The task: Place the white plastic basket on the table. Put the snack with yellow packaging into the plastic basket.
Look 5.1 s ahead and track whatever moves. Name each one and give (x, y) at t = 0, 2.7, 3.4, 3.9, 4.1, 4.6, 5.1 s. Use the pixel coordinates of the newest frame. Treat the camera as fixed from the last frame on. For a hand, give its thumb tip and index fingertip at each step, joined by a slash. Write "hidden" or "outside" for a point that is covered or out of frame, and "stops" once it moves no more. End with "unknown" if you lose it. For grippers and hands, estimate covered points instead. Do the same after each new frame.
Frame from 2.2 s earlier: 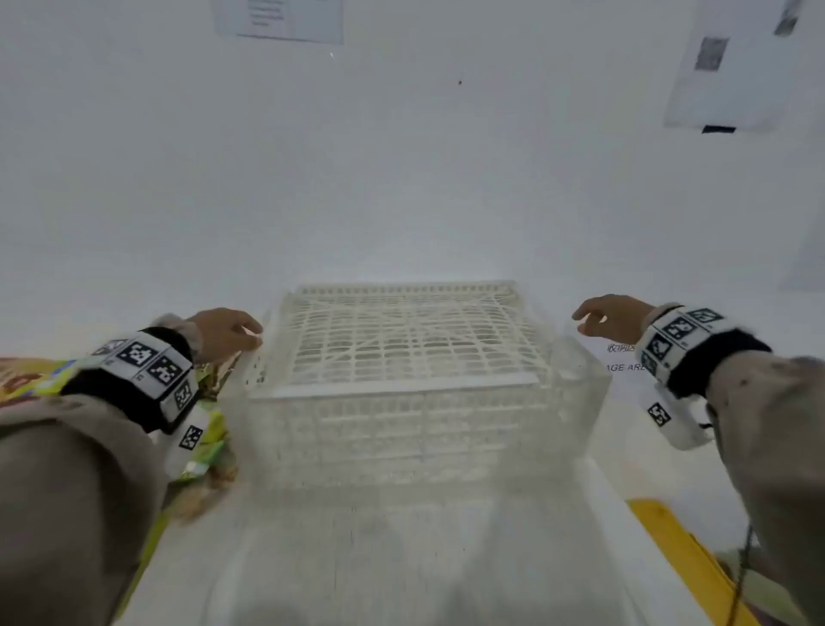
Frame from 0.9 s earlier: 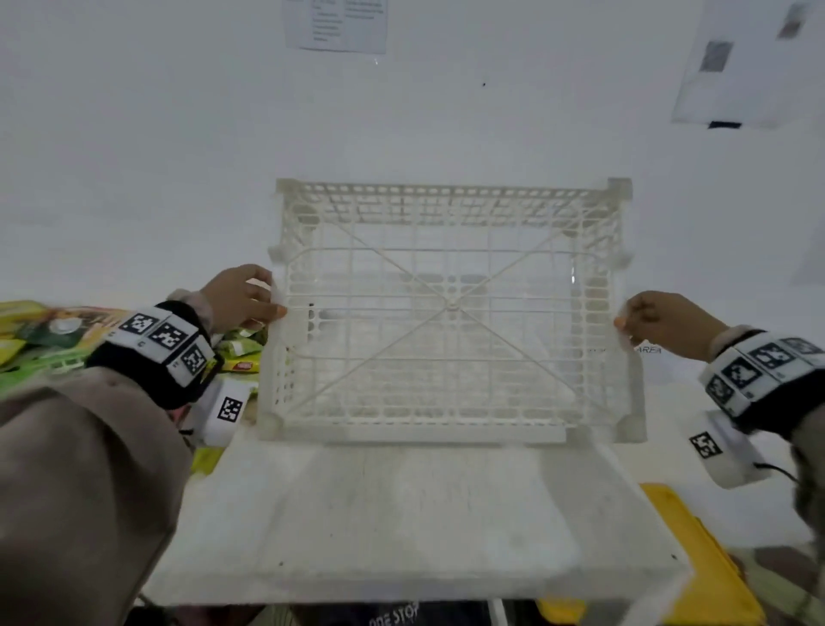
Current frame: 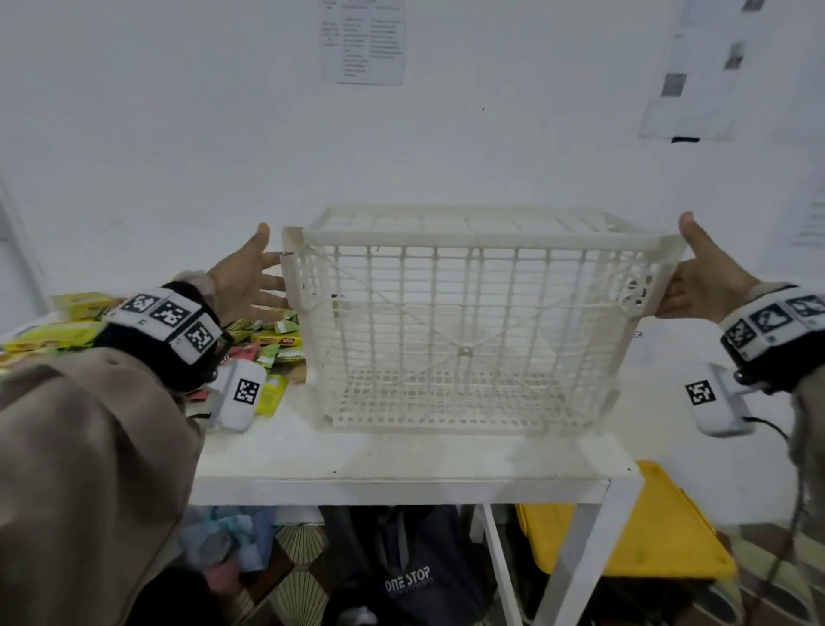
white plastic basket: (470, 320) (477, 368) stops
yellow Nabati wafer pack: hidden (152, 376) (167, 374) (164, 375) (163, 375) (167, 370) (154, 361)
yellow Nabati wafer pack: hidden (141, 416) (141, 416) (141, 416) (143, 413) (131, 397) (120, 381)
pink cocoa ball packet: hidden (216, 368) (231, 368) (232, 372) (231, 373) (234, 370) (229, 366)
left hand: (270, 225)/(304, 263) (154, 460)/(158, 387) (131, 449)/(168, 375) (136, 438)/(170, 374) (133, 435)/(175, 372) (124, 415)/(162, 368) (117, 396)/(139, 366)
right hand: (680, 227)/(634, 295) (259, 515)/(274, 439) (210, 423)/(219, 360) (228, 412)/(222, 361) (229, 414)/(222, 363) (215, 420)/(226, 364) (230, 388)/(221, 356)

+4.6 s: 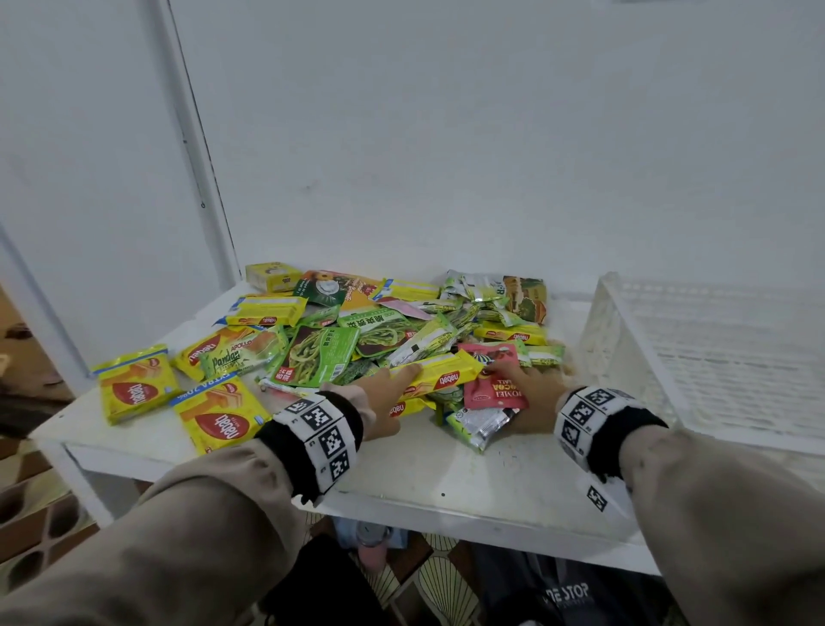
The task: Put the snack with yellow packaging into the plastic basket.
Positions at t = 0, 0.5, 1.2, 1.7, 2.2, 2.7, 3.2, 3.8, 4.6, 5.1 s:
yellow Nabati wafer pack: (438, 373) (428, 363) (412, 257) (592, 155) outside outside outside (797, 347) (721, 307) (686, 329)
yellow Nabati wafer pack: (410, 405) (402, 386) (373, 329) (542, 243) (808, 271) outside (808, 393) (788, 372) stops
yellow Nabati wafer pack: hidden hidden (530, 328) (686, 255) outside outside outside outside stops
pink cocoa ball packet: (492, 376) (486, 370) (511, 273) (705, 186) outside outside outside outside outside outside
green and silver Pandan wafer packet: (481, 425) (477, 417) (497, 312) (676, 232) outside outside outside outside stops
left hand: (393, 422)/(419, 367) (390, 401)/(398, 363) (387, 312)/(382, 272) (561, 226)/(542, 189) (807, 262)/(793, 226) outside/(798, 336) (808, 375)/(761, 339) (711, 270)/(675, 250) (612, 304)/(606, 270) (615, 301)/(608, 270)
right hand: (488, 437)/(481, 366) (502, 401)/(479, 357) (527, 285)/(498, 269) (710, 212)/(660, 194) outside outside outside (780, 378)/(712, 339) (732, 287)/(722, 270) (707, 319)/(699, 295)

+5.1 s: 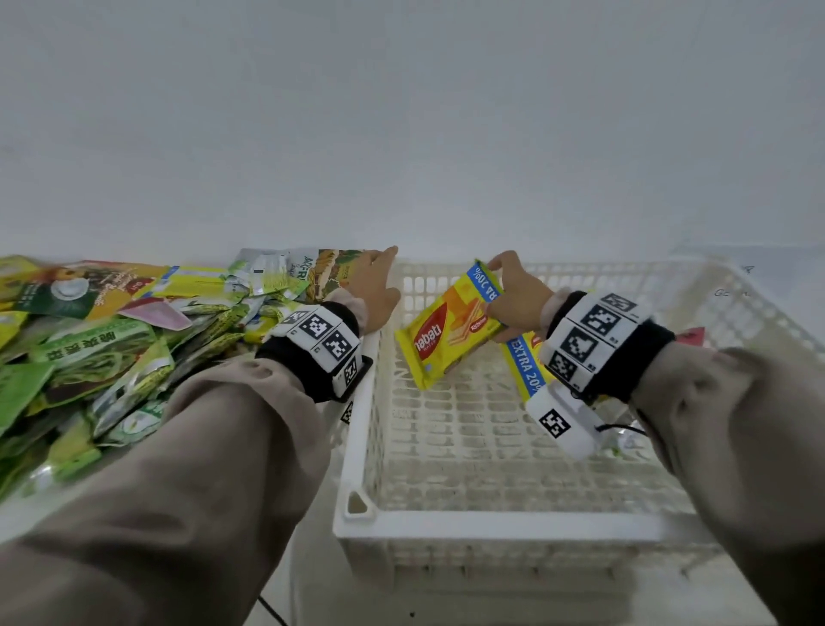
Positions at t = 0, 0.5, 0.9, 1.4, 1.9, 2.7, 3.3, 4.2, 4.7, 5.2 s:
yellow Nabati wafer pack: (451, 325) (447, 361) (434, 363) (436, 353) (452, 352) stops
yellow Nabati wafer pack: (526, 364) (526, 364) (526, 364) (526, 364) (563, 356) (481, 412) (468, 433) (466, 416) (423, 415) (423, 415)
yellow Nabati wafer pack: (732, 387) (732, 387) (732, 387) (732, 387) (732, 387) (732, 387) (732, 387) (732, 387) (732, 387) (688, 385)
right hand: (489, 304)/(487, 272) (472, 357)/(495, 356) (436, 398)/(418, 350) (447, 379)/(422, 331) (569, 339)/(532, 299) (478, 409)/(461, 429) (449, 456)/(449, 355) (454, 440)/(424, 374) (690, 353)/(661, 328) (710, 366)/(687, 321)

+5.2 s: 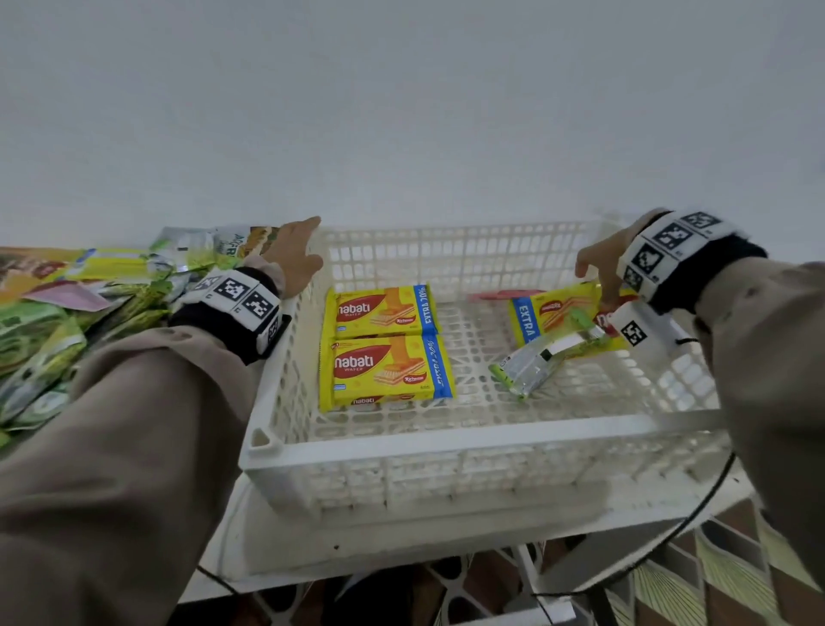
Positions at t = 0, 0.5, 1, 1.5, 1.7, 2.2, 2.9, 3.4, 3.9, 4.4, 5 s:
yellow Nabati wafer pack: (567, 320) (443, 287) (397, 379) (382, 408) (374, 397) (378, 338) (412, 409) (395, 425) (383, 425) stops
pink cocoa ball packet: (503, 296) (503, 296) (503, 296) (503, 296) (503, 296) (503, 296) (503, 296) (503, 296) (503, 296) (503, 296) (488, 308)
right hand: (603, 312)/(588, 276) (468, 278)/(435, 244) (425, 367)/(389, 348) (366, 396)/(367, 376) (370, 381)/(373, 366) (423, 324)/(411, 295) (447, 406)/(441, 397) (421, 416)/(420, 390) (413, 411)/(375, 370) (436, 450)/(376, 382) (491, 326)/(481, 292)

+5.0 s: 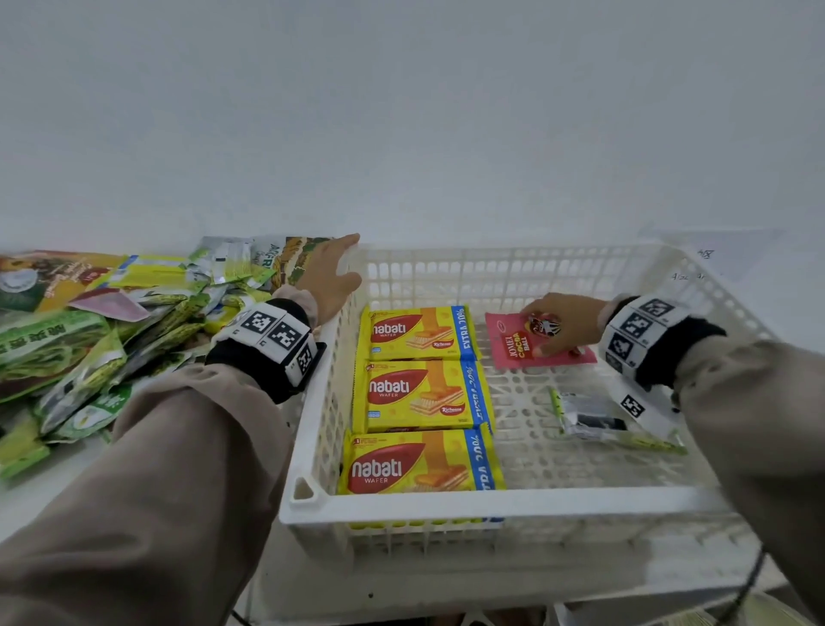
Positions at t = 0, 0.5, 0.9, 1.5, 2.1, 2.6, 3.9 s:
pink cocoa ball packet: (538, 339) (581, 326) (607, 338) (607, 334) (607, 325) stops
green and silver Pandan wafer packet: (608, 421) (608, 421) (608, 421) (608, 421) (583, 414) (521, 317) (505, 330)
right hand: (534, 353)/(522, 315) (591, 310)/(605, 308) (608, 340)/(591, 305) (614, 361)/(623, 354) (561, 427)/(555, 387) (553, 304)/(546, 300) (512, 359)/(493, 317)

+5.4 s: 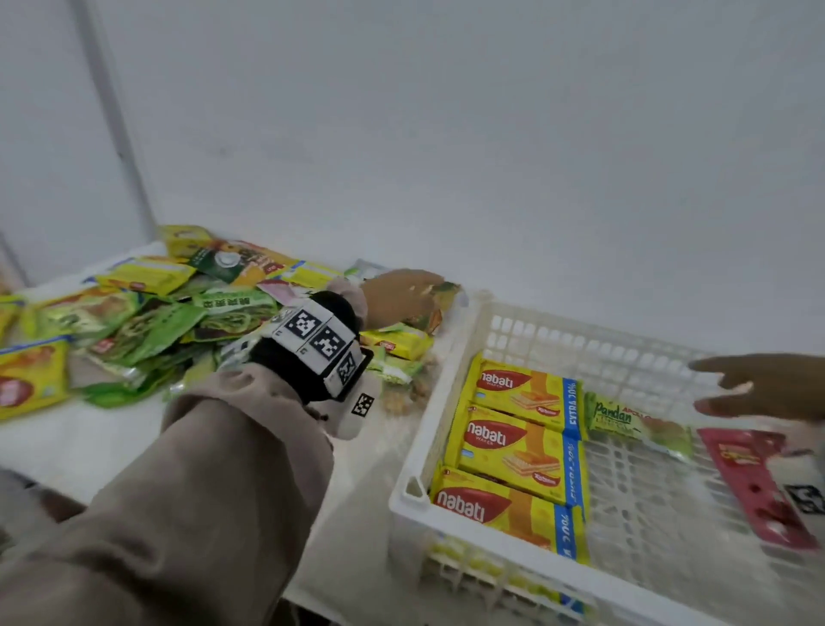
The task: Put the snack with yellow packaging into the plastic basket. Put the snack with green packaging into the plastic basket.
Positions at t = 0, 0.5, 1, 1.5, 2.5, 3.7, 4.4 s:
bunch of green snack packets: (314, 326) (314, 326) (315, 328) (322, 329) (332, 326) (345, 334) (340, 314)
bunch of green, silver and yellow snack packets: (397, 355) (397, 355) (381, 371) (379, 365) (379, 363) (388, 364) (383, 339)
left hand: (434, 299)/(440, 275) (262, 356)/(284, 276) (283, 392)/(324, 310) (295, 345)/(313, 307) (288, 339)/(317, 304) (302, 340)/(341, 313) (304, 301)/(328, 286)

